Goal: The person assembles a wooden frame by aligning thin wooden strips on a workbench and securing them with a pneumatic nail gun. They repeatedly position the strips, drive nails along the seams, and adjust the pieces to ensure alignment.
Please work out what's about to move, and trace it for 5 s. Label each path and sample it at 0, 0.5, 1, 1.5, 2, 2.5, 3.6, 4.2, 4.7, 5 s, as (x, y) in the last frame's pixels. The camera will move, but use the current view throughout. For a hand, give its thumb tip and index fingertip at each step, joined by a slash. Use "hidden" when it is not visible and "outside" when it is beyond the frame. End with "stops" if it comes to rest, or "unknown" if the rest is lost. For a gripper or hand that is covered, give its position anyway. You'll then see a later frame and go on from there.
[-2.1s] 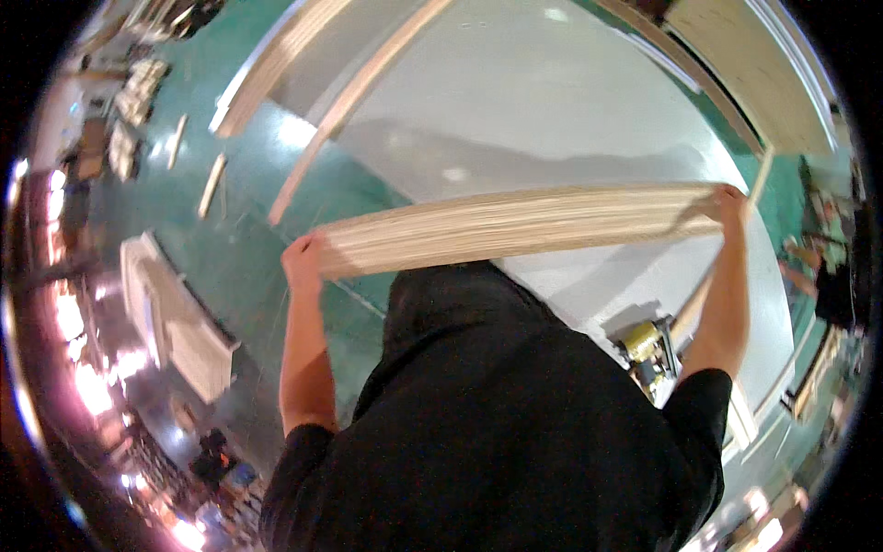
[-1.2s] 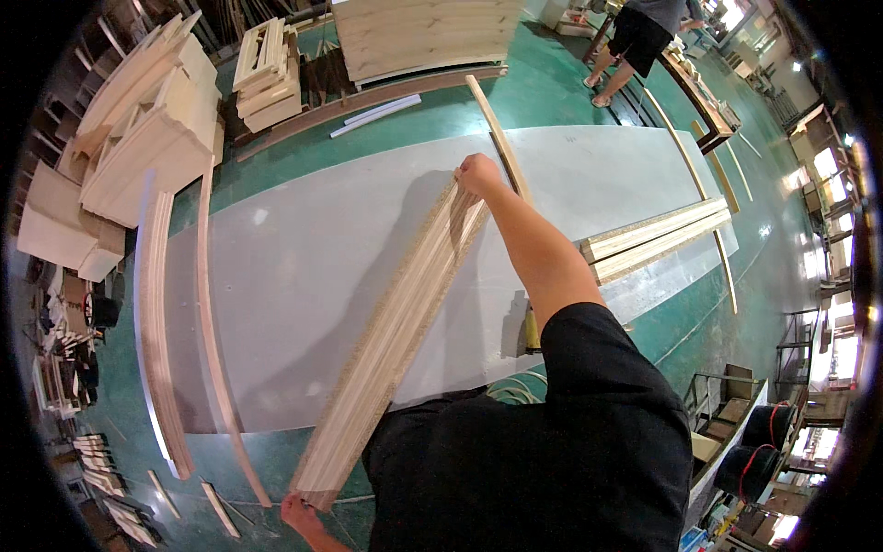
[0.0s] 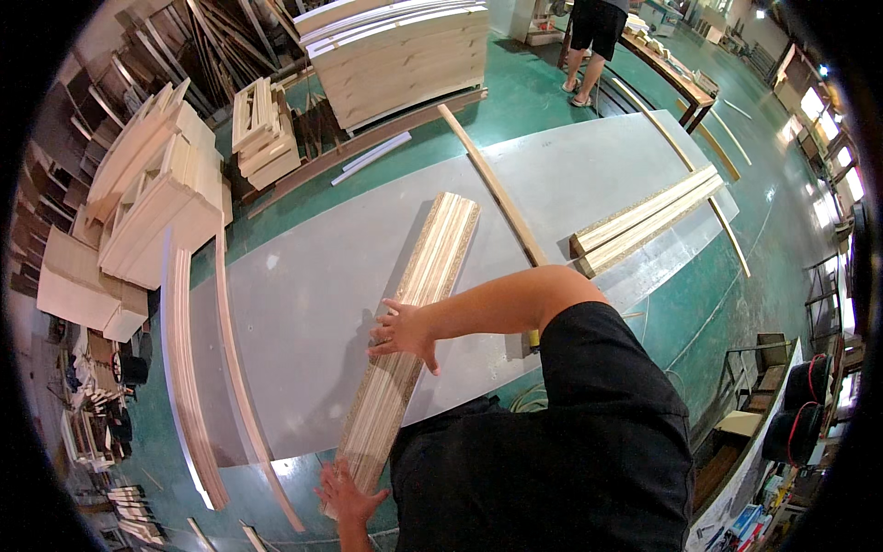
bundle of thin wooden strips: (407, 331) (408, 331) (387, 295) stops
left hand: (387, 495)/(341, 460) (381, 490)/(349, 458) (369, 443)/(343, 412) (368, 440)/(334, 410) stops
right hand: (442, 370)/(369, 353) (434, 350)/(371, 354) (406, 300)/(360, 294) (388, 307)/(359, 291) (359, 364)/(344, 336) stops

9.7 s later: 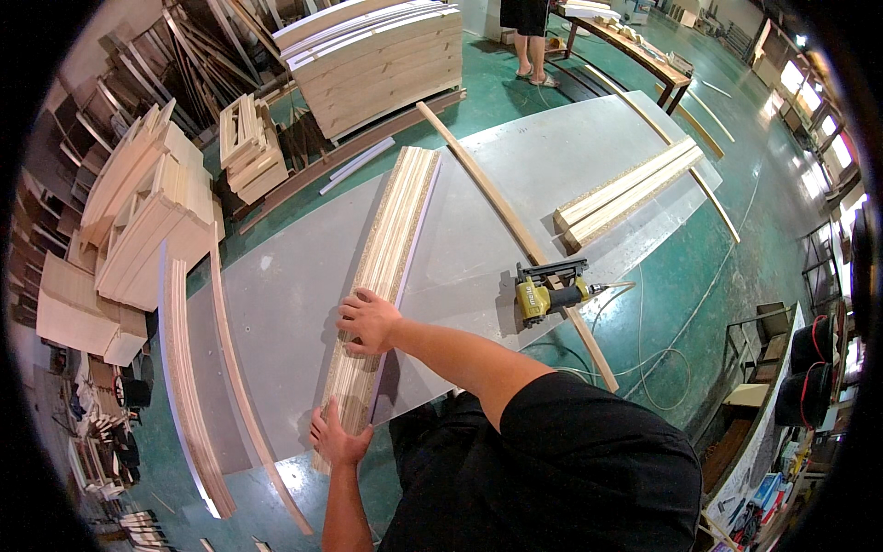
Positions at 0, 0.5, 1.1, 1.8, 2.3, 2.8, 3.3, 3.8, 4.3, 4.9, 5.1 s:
bundle of thin wooden strips: (378, 286) (378, 286) (378, 286) (377, 286) (377, 287) (378, 286) (373, 288) (379, 306) (394, 335) (411, 326) (413, 324)
left hand: (368, 431)/(331, 399) (368, 430)/(331, 400) (368, 430)/(331, 400) (368, 430)/(331, 399) (368, 430)/(331, 399) (368, 430)/(331, 400) (366, 426)/(330, 395) (370, 440)/(334, 406) (339, 464)/(305, 460) (321, 462)/(325, 465) (320, 463)/(325, 466)
right hand: (351, 348)/(345, 325) (350, 347)/(344, 325) (350, 348)/(343, 325) (351, 347)/(344, 325) (351, 347)/(344, 325) (351, 347)/(344, 326) (350, 343)/(343, 319) (356, 355)/(347, 330) (457, 147)/(459, 130) (468, 130)/(468, 128) (469, 136)/(469, 135)

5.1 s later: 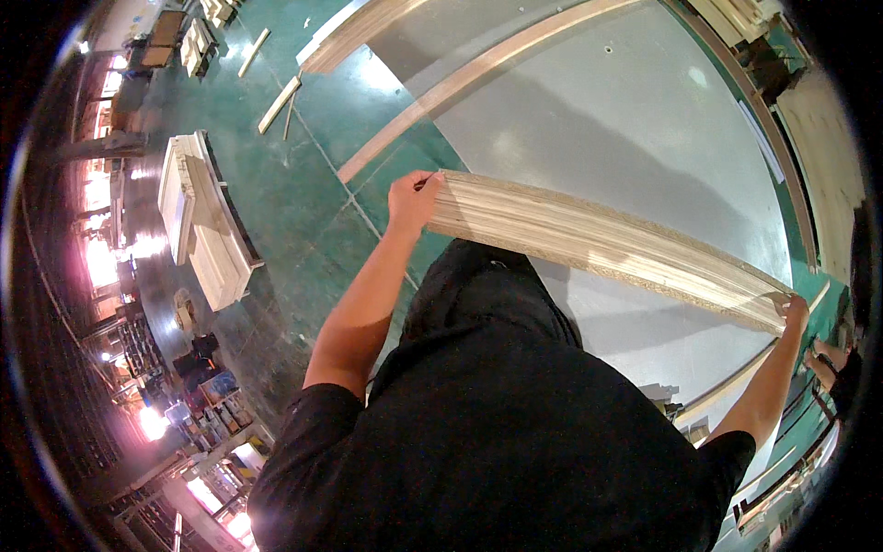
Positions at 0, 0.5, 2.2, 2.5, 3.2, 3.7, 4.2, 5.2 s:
left hand: (434, 175)/(430, 177) (436, 177)/(432, 182) (402, 226)/(401, 220) (420, 208)/(418, 205) (419, 200)/(414, 184) (436, 198)/(432, 182) (427, 197)/(422, 181) (428, 199)/(421, 185)
right hand: (781, 296)/(781, 294) (785, 296)/(785, 296) (766, 316)/(769, 313) (778, 304)/(776, 301) (778, 288)/(780, 283) (786, 302)/(789, 295) (783, 293)/(783, 289) (783, 293)/(783, 292)

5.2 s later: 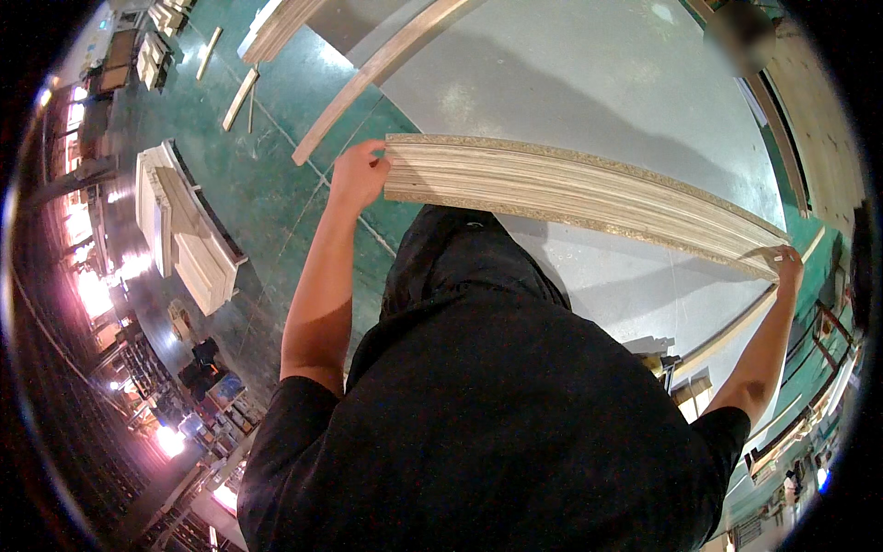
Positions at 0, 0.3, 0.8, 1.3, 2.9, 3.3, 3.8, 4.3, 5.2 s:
bundle of thin wooden strips: (593, 193) (597, 191) (597, 191) (599, 193) (608, 199) (630, 198) (629, 196) (644, 194) (628, 150)
yellow and black pneumatic nail gun: (660, 366) (660, 366) (660, 366) (660, 366) (660, 366) (660, 366) (660, 366) (660, 366) (642, 379)
left hand: (389, 160)/(381, 147) (392, 156)/(385, 143) (395, 139)/(390, 140) (393, 140)/(388, 143) (379, 194)/(379, 194) (373, 183)/(374, 183) (367, 180)/(370, 181) (370, 172)/(372, 175) (383, 169)/(404, 125)
right hand: (783, 245)/(784, 244) (786, 250)/(787, 249) (789, 246)/(791, 246) (789, 244)/(791, 242) (766, 265)/(764, 263) (770, 269)/(770, 270) (769, 265)/(770, 268) (768, 263)/(767, 264) (625, 385)/(651, 366)

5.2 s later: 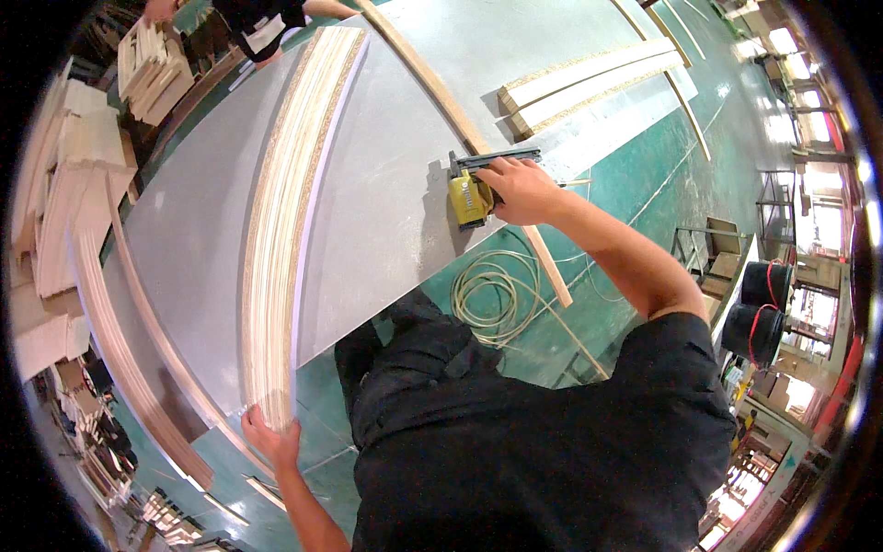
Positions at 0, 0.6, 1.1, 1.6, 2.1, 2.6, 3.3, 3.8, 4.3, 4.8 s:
bundle of thin wooden strips: (280, 214) (280, 274) (261, 327) (259, 326) (258, 329) (254, 336) (267, 350) (268, 343) (270, 298) (283, 269)
yellow and black pneumatic nail gun: (486, 190) (457, 229) (299, 401) (284, 399) (286, 398) (268, 386) (245, 372) (243, 381) (307, 259) (292, 254)
left hand: (291, 424)/(254, 406) (304, 414)/(269, 397) (307, 401)/(270, 388) (305, 385)/(258, 366) (307, 386)/(263, 366) (305, 391)/(264, 371) (306, 397)/(266, 374) (307, 394)/(272, 375) (306, 386)/(258, 357) (311, 291)/(280, 256)
right hand: (503, 206)/(480, 175) (472, 253)/(452, 215) (320, 379)/(296, 387) (298, 383)/(282, 381) (299, 382)/(283, 380) (284, 372)/(269, 371) (264, 357)/(243, 354) (253, 360)/(237, 366) (330, 234)/(306, 241) (312, 227)/(296, 237)

